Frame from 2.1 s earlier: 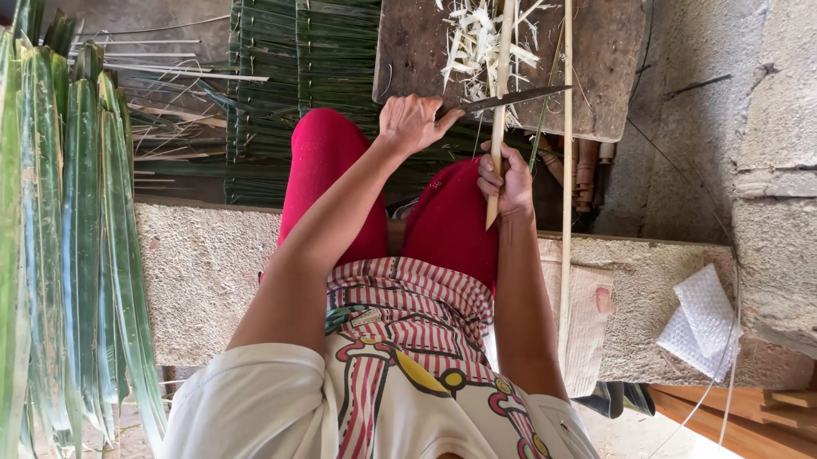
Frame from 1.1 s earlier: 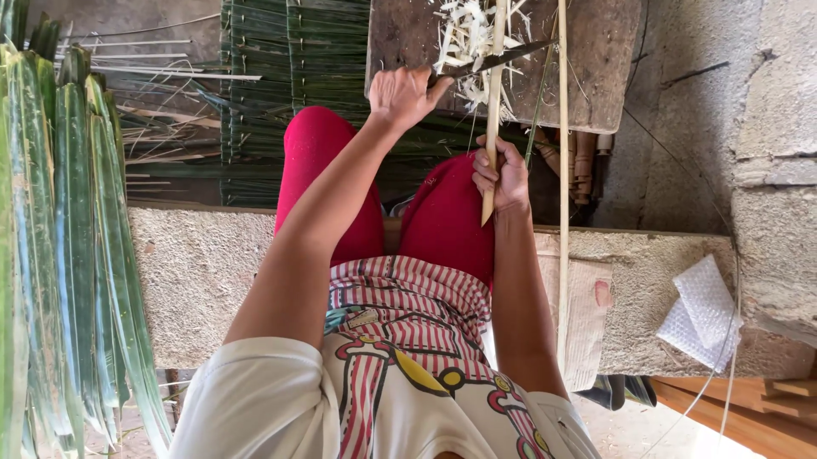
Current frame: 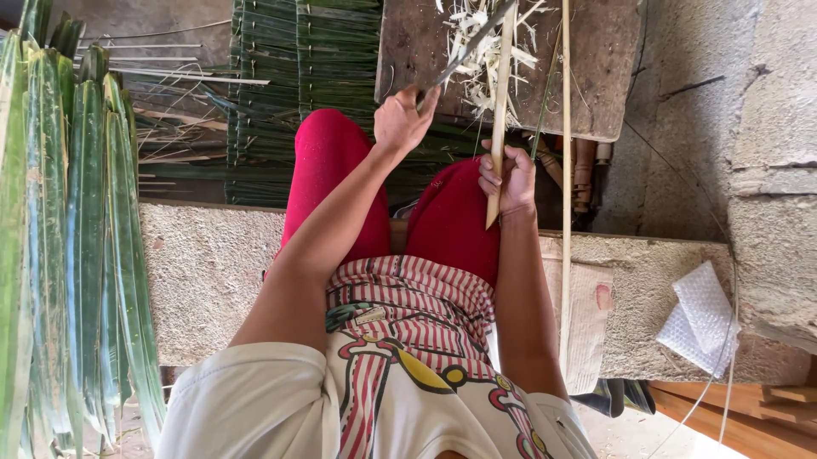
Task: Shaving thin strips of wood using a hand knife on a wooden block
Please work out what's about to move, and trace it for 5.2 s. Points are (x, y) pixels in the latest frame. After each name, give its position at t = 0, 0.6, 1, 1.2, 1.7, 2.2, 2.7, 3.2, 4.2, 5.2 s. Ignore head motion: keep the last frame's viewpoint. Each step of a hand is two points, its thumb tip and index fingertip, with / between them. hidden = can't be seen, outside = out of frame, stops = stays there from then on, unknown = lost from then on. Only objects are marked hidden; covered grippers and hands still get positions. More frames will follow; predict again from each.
long dark-bladed knife: (460, 57) (464, 61) (458, 97) (458, 102) (459, 103) (453, 103) (455, 89) (459, 94) (455, 104) (447, 107)
pale pointed wood strip: (500, 99) (479, 96) (473, 91) (473, 94) (472, 96) (470, 73) (472, 30) (475, 44) (474, 32) (472, 70)
left hand: (437, 89)/(421, 111) (431, 98)/(419, 114) (429, 114)/(409, 123) (429, 117)/(407, 127) (431, 119)/(407, 128) (427, 119)/(404, 126) (428, 109)/(408, 119) (427, 117)/(412, 121) (430, 116)/(410, 125) (431, 116)/(401, 131)
right hand: (503, 148)/(484, 143) (482, 137)/(468, 126) (467, 126)/(457, 125) (465, 125)/(455, 124) (463, 124)/(455, 122) (461, 123)/(451, 122) (468, 111)/(455, 112) (475, 114)/(459, 118) (462, 113)/(446, 129) (467, 114)/(449, 131)

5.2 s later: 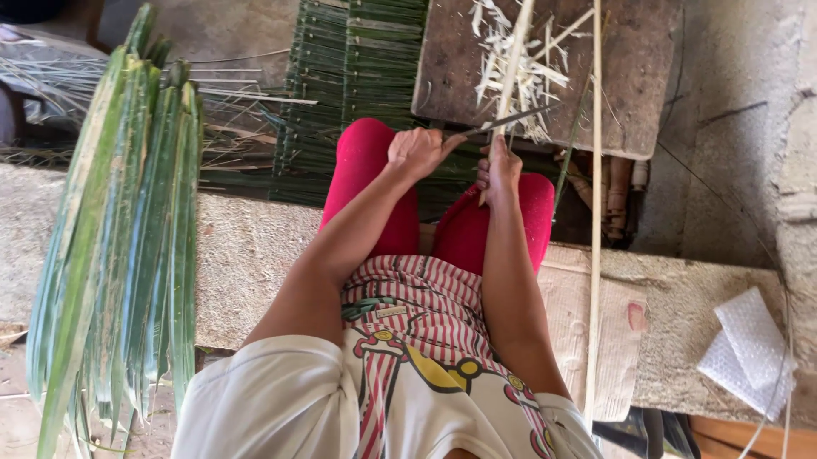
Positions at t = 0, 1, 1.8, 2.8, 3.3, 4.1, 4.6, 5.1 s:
long dark-bladed knife: (480, 129) (501, 109) (494, 118) (491, 121) (499, 108) (482, 111) (505, 75) (482, 114)
pale pointed wood strip: (506, 96) (503, 102) (505, 108) (504, 113) (505, 108) (505, 112) (507, 114) (505, 118)
left hand: (465, 136)/(435, 150) (482, 121)/(450, 127) (471, 124)/(434, 138) (470, 125)/(434, 139) (479, 116)/(444, 123) (463, 117)/(428, 126) (491, 82)/(455, 98) (464, 120)/(428, 128)

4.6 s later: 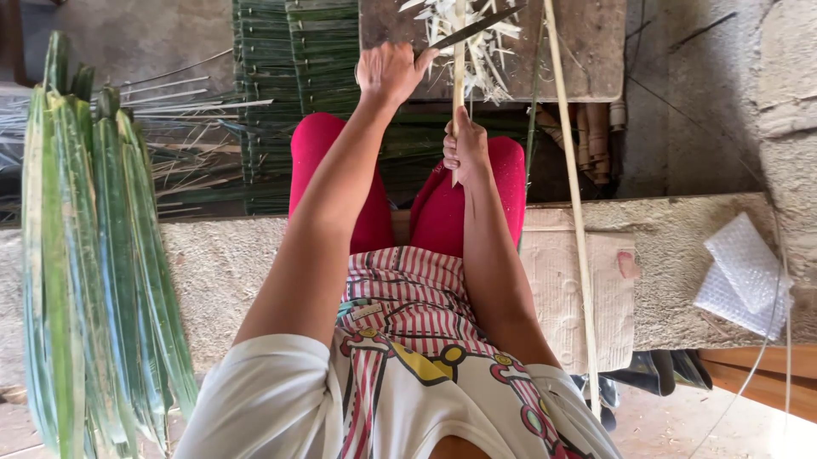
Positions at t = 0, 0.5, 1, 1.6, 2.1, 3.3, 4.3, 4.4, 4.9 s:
long dark-bladed knife: (449, 40) (434, 86) (438, 47) (433, 92) (436, 42) (445, 97) (450, 85) (452, 78) (449, 94)
pale pointed wood strip: (458, 83) (457, 88) (456, 83) (456, 85) (458, 79) (464, 78) (465, 60) (461, 53) (464, 72)
left hand: (436, 50)/(403, 75) (416, 97)/(381, 112) (425, 62)/(394, 84) (413, 102)/(383, 120) (419, 57)/(390, 79) (417, 111)/(398, 127) (436, 96)/(411, 113) (440, 88)/(417, 107) (428, 105)/(401, 124)

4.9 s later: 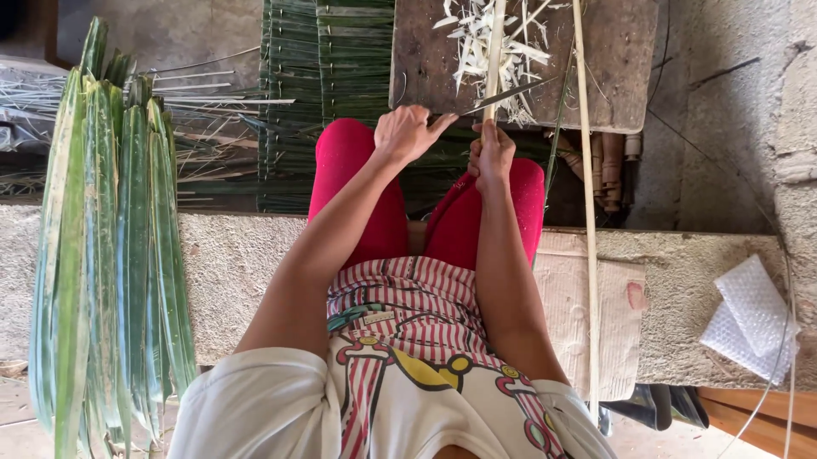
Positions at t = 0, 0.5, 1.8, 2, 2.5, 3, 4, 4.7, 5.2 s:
long dark-bladed knife: (475, 107) (465, 107) (460, 107) (461, 108) (481, 94) (472, 38) (469, 116) (473, 97) (469, 109)
left hand: (454, 116)/(424, 132) (444, 118)/(415, 136) (448, 115)/(423, 130) (445, 116)/(422, 132) (459, 108)/(431, 120) (463, 47)/(433, 69) (448, 122)/(420, 138) (464, 96)/(434, 114) (446, 119)/(417, 136)

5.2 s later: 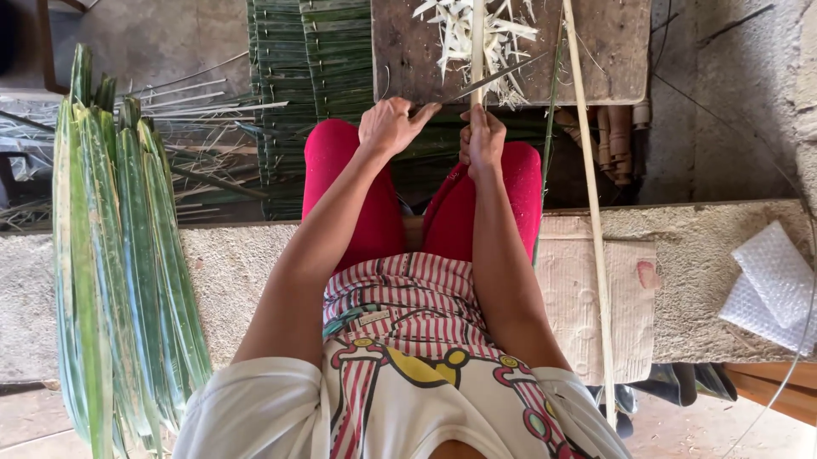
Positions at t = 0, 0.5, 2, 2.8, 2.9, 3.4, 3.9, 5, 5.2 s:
long dark-bladed knife: (460, 93) (465, 84) (450, 105) (451, 104) (451, 105) (461, 93) (456, 91) (472, 81) (474, 79)
left hand: (437, 106)/(410, 126) (445, 95)/(414, 109) (420, 126)/(395, 147) (421, 124)/(396, 145) (420, 122)/(397, 142) (438, 108)/(410, 122) (430, 106)/(408, 125) (453, 98)/(426, 110) (456, 91)/(427, 107)

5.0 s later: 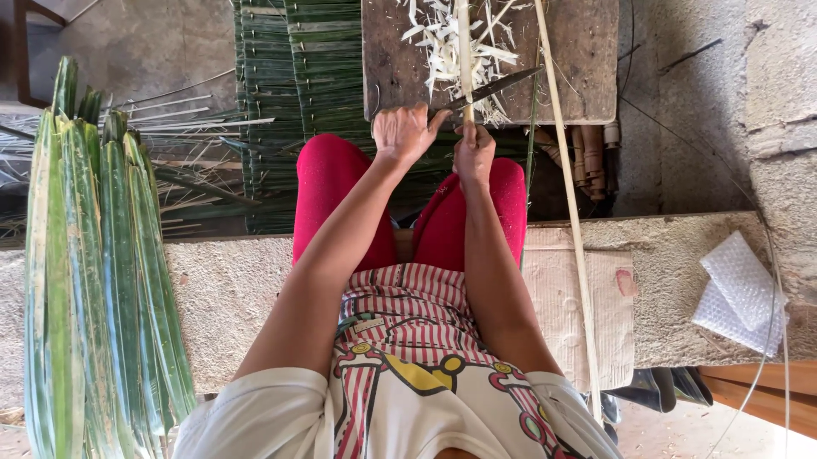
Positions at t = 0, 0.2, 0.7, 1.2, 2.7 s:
long dark-bladed knife: (465, 101) (466, 100) (459, 107) (453, 117) (450, 111)
left hand: (447, 116)/(420, 127) (449, 110)/(421, 124) (437, 122)/(407, 139) (430, 129)/(403, 146) (428, 126)/(401, 140)

